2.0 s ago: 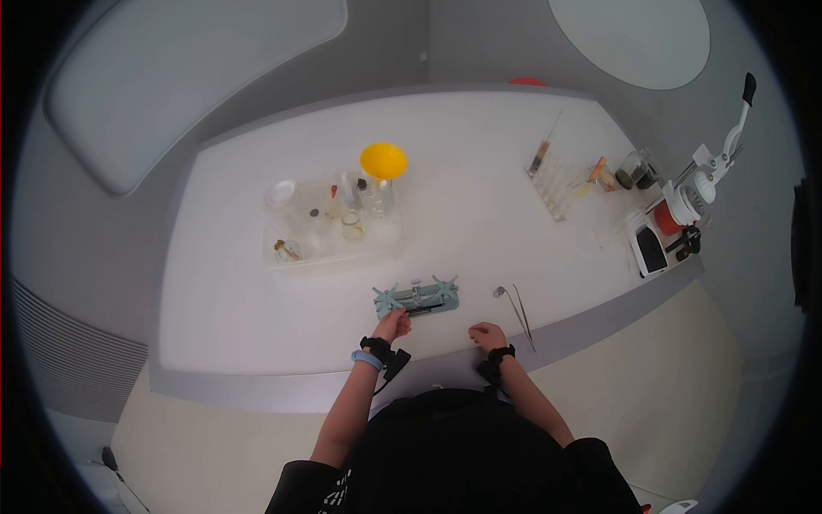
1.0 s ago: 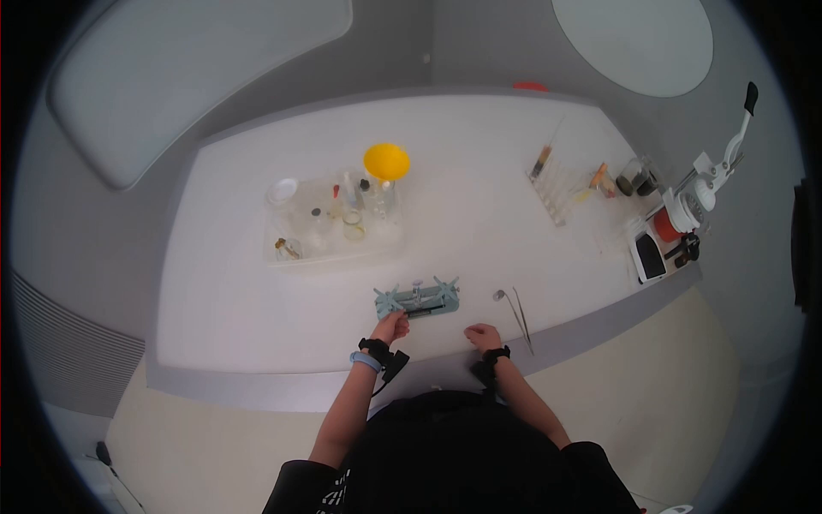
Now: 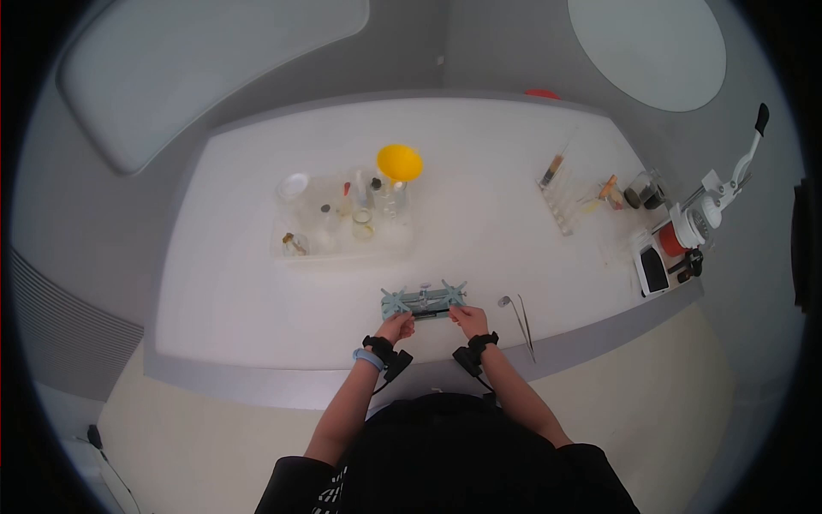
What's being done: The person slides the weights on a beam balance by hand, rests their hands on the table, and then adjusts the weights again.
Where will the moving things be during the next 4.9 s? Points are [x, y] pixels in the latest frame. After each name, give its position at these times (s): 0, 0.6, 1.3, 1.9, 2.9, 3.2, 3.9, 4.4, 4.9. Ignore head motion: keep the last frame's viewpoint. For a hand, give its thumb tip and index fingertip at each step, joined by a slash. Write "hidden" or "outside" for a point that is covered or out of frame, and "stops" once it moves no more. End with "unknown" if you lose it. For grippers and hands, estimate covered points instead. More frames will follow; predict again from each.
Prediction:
left hand: [408, 311]/[412, 319] [414, 311]/[417, 319] [417, 311]/[422, 318] [416, 310]/[421, 319] [374, 332]/[379, 333] [373, 333]/[378, 333] unknown
right hand: [452, 307]/[451, 315] [452, 307]/[451, 315] [451, 307]/[450, 316] [453, 309]/[450, 315] [463, 330]/[463, 331] stops

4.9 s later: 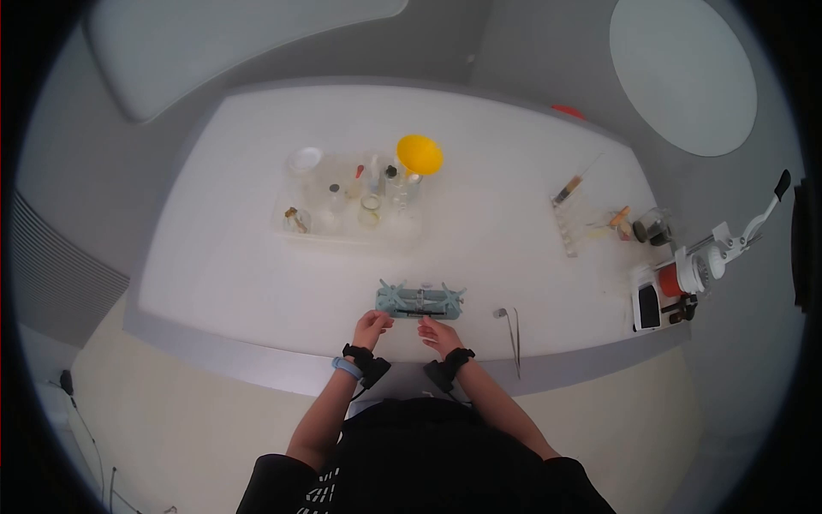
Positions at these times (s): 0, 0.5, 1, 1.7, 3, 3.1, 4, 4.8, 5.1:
small metal sliding balance weight: [417, 312] [413, 312] [413, 315] [424, 312] [439, 312] stops
left hand: [384, 315]/[387, 317] [394, 314]/[393, 316] [395, 314]/[393, 318] [395, 312]/[393, 316] [395, 312]/[394, 317] [395, 312]/[394, 316] [395, 311]/[394, 316] [394, 314]/[394, 316] [383, 334]/[383, 335]
right hand: [428, 318]/[421, 324] [418, 309]/[411, 315] [418, 311]/[414, 314] [429, 309]/[426, 315] [442, 309]/[437, 316] [444, 308]/[438, 316] [441, 308]/[438, 315] [457, 320]/[447, 327] [470, 335]/[463, 338]

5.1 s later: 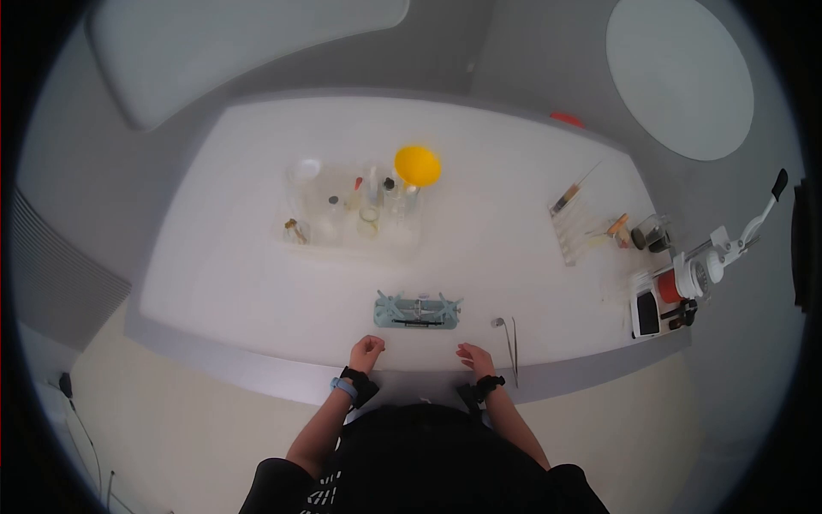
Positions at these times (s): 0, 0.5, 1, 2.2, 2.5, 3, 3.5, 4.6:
left hand: [382, 343]/[382, 344] [381, 345]/[382, 340] [380, 345]/[382, 341] [380, 347]/[382, 343] [379, 348]/[382, 342] [381, 346]/[382, 341] [381, 351]/[382, 346] [399, 348]/[386, 327]

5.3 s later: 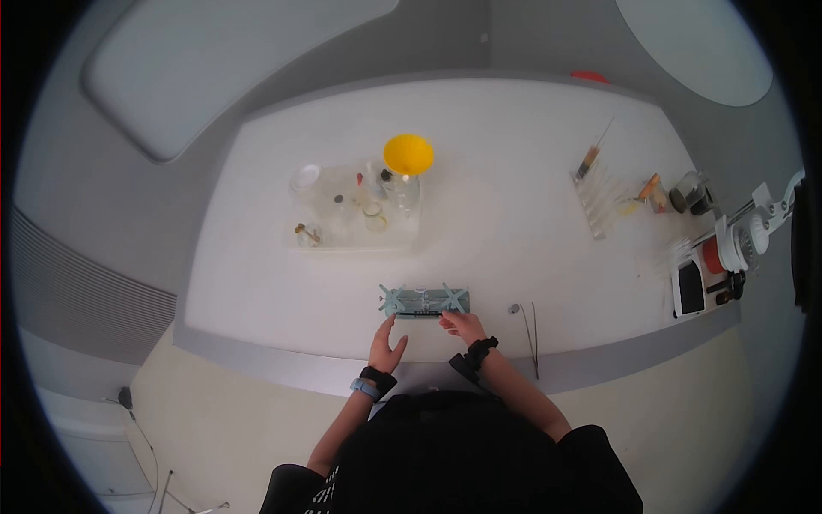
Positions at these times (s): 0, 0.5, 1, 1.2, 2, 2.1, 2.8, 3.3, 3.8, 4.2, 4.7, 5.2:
small metal sliding balance weight: [441, 314] [439, 313] [438, 313] [436, 313] [429, 314] [430, 314] [433, 314] [432, 313] [430, 313] stops
right hand: [446, 313]/[443, 320] [445, 312]/[442, 318] [444, 312]/[440, 319] [443, 311]/[439, 319] [436, 311]/[431, 319] [436, 311]/[432, 319] [440, 313]/[434, 320] [437, 311]/[431, 319] [435, 311]/[429, 319] stops

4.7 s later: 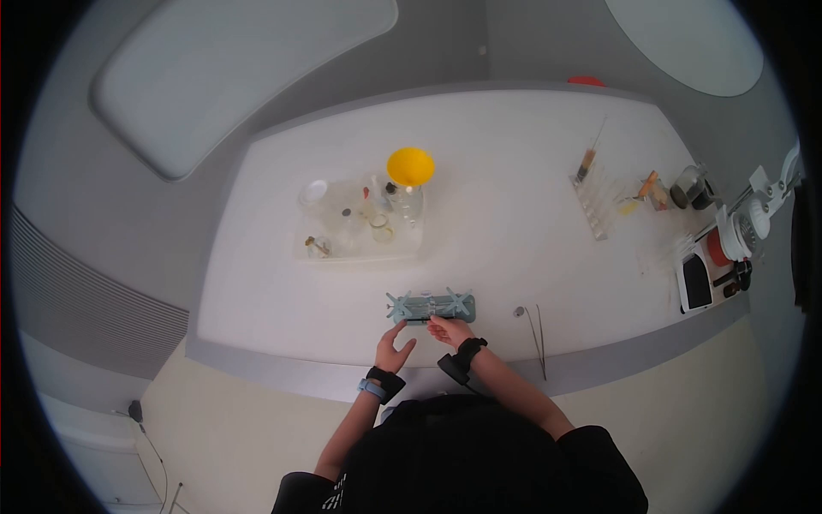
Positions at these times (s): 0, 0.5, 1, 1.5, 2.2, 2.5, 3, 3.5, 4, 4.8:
left hand: [414, 341]/[403, 322] [414, 341]/[404, 322] [397, 352]/[387, 335] [393, 367]/[381, 351] [400, 373]/[386, 361] stops
right hand: [434, 316]/[429, 324] [434, 316]/[429, 325] [475, 326]/[467, 334] [493, 336]/[488, 338] [492, 344]/[491, 341] stops

